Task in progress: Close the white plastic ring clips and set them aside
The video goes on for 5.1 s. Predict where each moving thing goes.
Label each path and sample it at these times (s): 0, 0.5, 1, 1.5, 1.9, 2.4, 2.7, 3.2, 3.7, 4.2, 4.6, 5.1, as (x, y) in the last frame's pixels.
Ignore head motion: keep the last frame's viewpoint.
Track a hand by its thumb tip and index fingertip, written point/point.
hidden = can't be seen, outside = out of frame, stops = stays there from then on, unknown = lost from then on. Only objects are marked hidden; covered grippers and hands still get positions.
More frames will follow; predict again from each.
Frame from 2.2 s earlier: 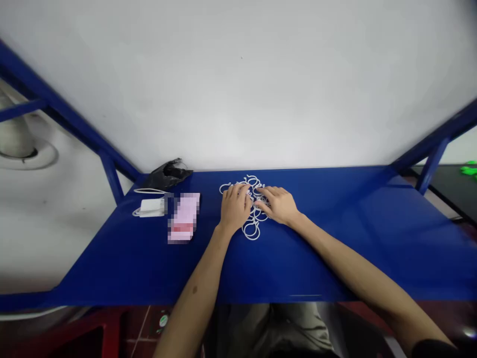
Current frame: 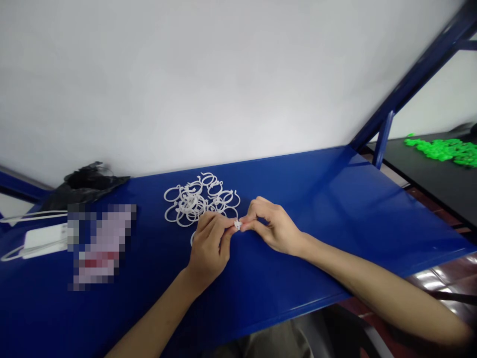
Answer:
white plastic ring clip: (238, 226) (259, 202) (264, 197) stops
white plastic ring clip: (232, 200) (232, 200) (232, 200) (238, 207) (232, 220) (237, 235) (238, 239) (259, 192) (255, 190) stops
white plastic ring clip: hidden hidden hidden hidden hidden hidden (227, 216) (232, 217) (243, 216) (242, 233) (242, 219) (244, 224)
left hand: (231, 224)/(237, 228) (234, 218)/(235, 207) (235, 222)/(235, 207) (232, 214)/(228, 202) (230, 213)/(232, 206) (237, 220)/(233, 220) (234, 220)/(232, 227) (234, 223)/(233, 225) (233, 222)/(245, 217) (237, 219)/(235, 222) (232, 214)/(229, 220) (237, 220)/(234, 214)
right hand: (244, 222)/(245, 231) (257, 195)/(254, 196) (244, 214)/(231, 208) (243, 216)/(243, 218) (242, 225)/(236, 217) (242, 227)/(239, 229) (244, 234)/(235, 236) (264, 186)/(262, 185) (244, 212)/(239, 208) (241, 225)/(234, 226) (244, 223)/(234, 215) (245, 219)/(243, 217)

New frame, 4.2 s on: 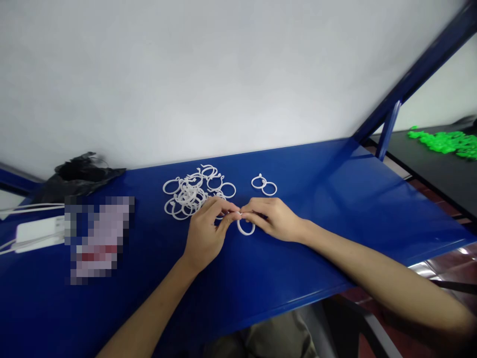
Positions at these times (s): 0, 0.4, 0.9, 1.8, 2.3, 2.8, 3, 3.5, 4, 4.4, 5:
white plastic ring clip: (246, 225) (245, 211) (248, 215) (253, 202) (268, 187) (269, 188) (269, 188) (269, 188) (269, 188) hidden hidden
white plastic ring clip: (228, 190) (228, 190) (228, 190) (228, 190) (247, 208) (247, 212) (248, 220) (247, 227) (252, 216) (264, 183) hidden
left hand: (240, 211)/(238, 214) (234, 206)/(232, 213) (240, 212)/(237, 206) (241, 213)/(237, 193) (242, 218)/(251, 216) (237, 210)/(236, 196) (239, 210)/(239, 209) (237, 211)/(236, 216) (237, 210)/(230, 204) (222, 207)/(220, 206) (240, 216)/(241, 215)
right hand: (244, 217)/(237, 218) (248, 214)/(237, 207) (249, 211)/(246, 208) (252, 196)/(249, 195) (261, 180)/(256, 177) (249, 205)/(242, 203) (246, 212)/(243, 209) (245, 218)/(243, 221) (249, 210)/(244, 208) (261, 177)/(261, 177) (244, 207)/(241, 200)

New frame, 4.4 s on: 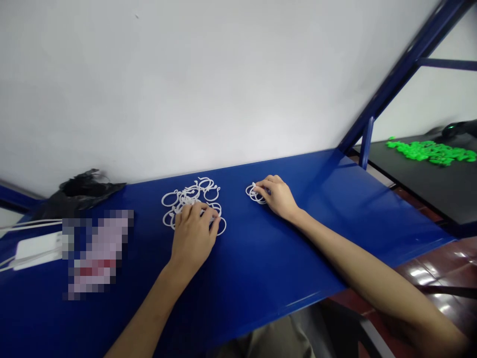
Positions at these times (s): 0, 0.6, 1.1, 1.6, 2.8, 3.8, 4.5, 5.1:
white plastic ring clip: hidden (234, 215) (241, 221) (245, 225) (242, 223) (254, 194) hidden hidden
white plastic ring clip: hidden hidden hidden hidden hidden hidden (215, 219) (233, 235)
left hand: (218, 217)/(216, 216) (235, 224)/(236, 223) (232, 226)/(233, 212) (225, 218)/(229, 217) (230, 219)/(237, 215) (216, 225)/(224, 213) (219, 222)/(219, 220) (230, 221)/(231, 223)
right hand: (255, 187)/(255, 187) (238, 215)/(235, 209) (246, 213)/(241, 213) (249, 214)/(244, 216) (240, 215)/(239, 215) (255, 188)/(251, 185) (242, 210)/(237, 206) (232, 238)/(226, 219)

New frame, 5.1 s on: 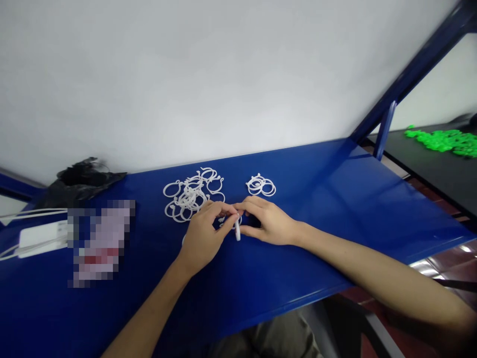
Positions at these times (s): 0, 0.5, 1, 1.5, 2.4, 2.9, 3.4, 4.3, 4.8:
white plastic ring clip: (238, 229) (247, 219) (246, 220) (243, 209) (244, 232) (267, 186) hidden hidden hidden
white plastic ring clip: hidden (234, 221) (228, 215) hidden hidden (237, 213) (243, 211) (243, 218) (245, 230)
left hand: (234, 214)/(236, 216) (240, 225)/(235, 224) (233, 218)/(235, 210) (231, 212)/(232, 213) (233, 214)/(235, 218) (235, 220)/(238, 221) (240, 220)/(238, 218) (236, 212)/(232, 215) (238, 213)/(234, 212)
right hand: (237, 231)/(231, 212) (245, 210)/(241, 212) (245, 211)/(239, 214) (253, 196)/(241, 192) (242, 223)/(246, 227) (267, 175)/(265, 179) (260, 183)/(255, 177) (246, 206)/(241, 201) (243, 220)/(239, 222)

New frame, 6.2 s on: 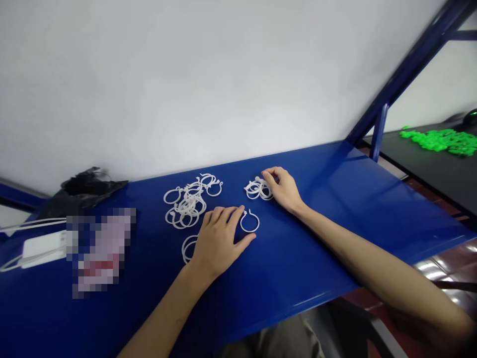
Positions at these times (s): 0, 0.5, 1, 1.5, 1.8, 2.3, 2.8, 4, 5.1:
white plastic ring clip: (250, 222) (247, 220) (246, 222) (247, 227) (244, 233) (262, 190) hidden hidden hidden
white plastic ring clip: (214, 188) (214, 188) (214, 188) (214, 188) (214, 188) (218, 188) (228, 206) (241, 220) (247, 205)
left hand: (252, 231)/(245, 207) (249, 227)/(248, 209) (239, 216)/(241, 209) (236, 218)/(242, 221) (232, 217)/(238, 221) (226, 207)/(225, 192) (230, 214)/(226, 210) (237, 214)/(236, 202) (230, 208)/(229, 212)
right hand: (265, 173)/(263, 176) (251, 195)/(252, 197) (246, 213)/(244, 215) (245, 216)/(243, 221) (242, 226)/(243, 232) (258, 184)/(256, 184) (256, 187)/(254, 185) (244, 213)/(241, 211) (258, 191)/(255, 183)

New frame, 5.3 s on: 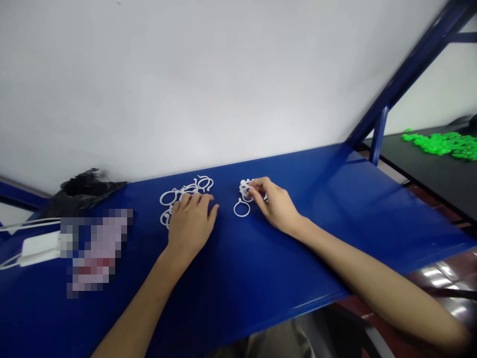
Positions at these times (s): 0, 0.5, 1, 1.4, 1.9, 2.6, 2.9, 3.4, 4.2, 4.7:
white plastic ring clip: (205, 183) (209, 186) (217, 200) (228, 207) (234, 211) (237, 210) (238, 208) (239, 208) (238, 216) (238, 218)
white plastic ring clip: hidden hidden (214, 200) (229, 212) (229, 218) (222, 211) (223, 210) (231, 219) (246, 234) (246, 234)
left hand: (217, 205)/(213, 201) (212, 193)/(208, 196) (213, 209)/(214, 210) (223, 215)/(226, 216) (226, 217)/(229, 204) (214, 212)/(223, 206) (208, 215)/(225, 214) (204, 220)/(222, 209) (228, 235)/(233, 207) (224, 217)/(229, 216)
right hand: (251, 190)/(250, 186) (252, 193)/(251, 193) (251, 192)/(249, 188) (237, 218)/(232, 207) (238, 217)/(232, 210) (244, 205)/(237, 198) (247, 204)/(239, 201) (247, 203)/(240, 202) (242, 209)/(247, 215) (240, 212)/(235, 209)

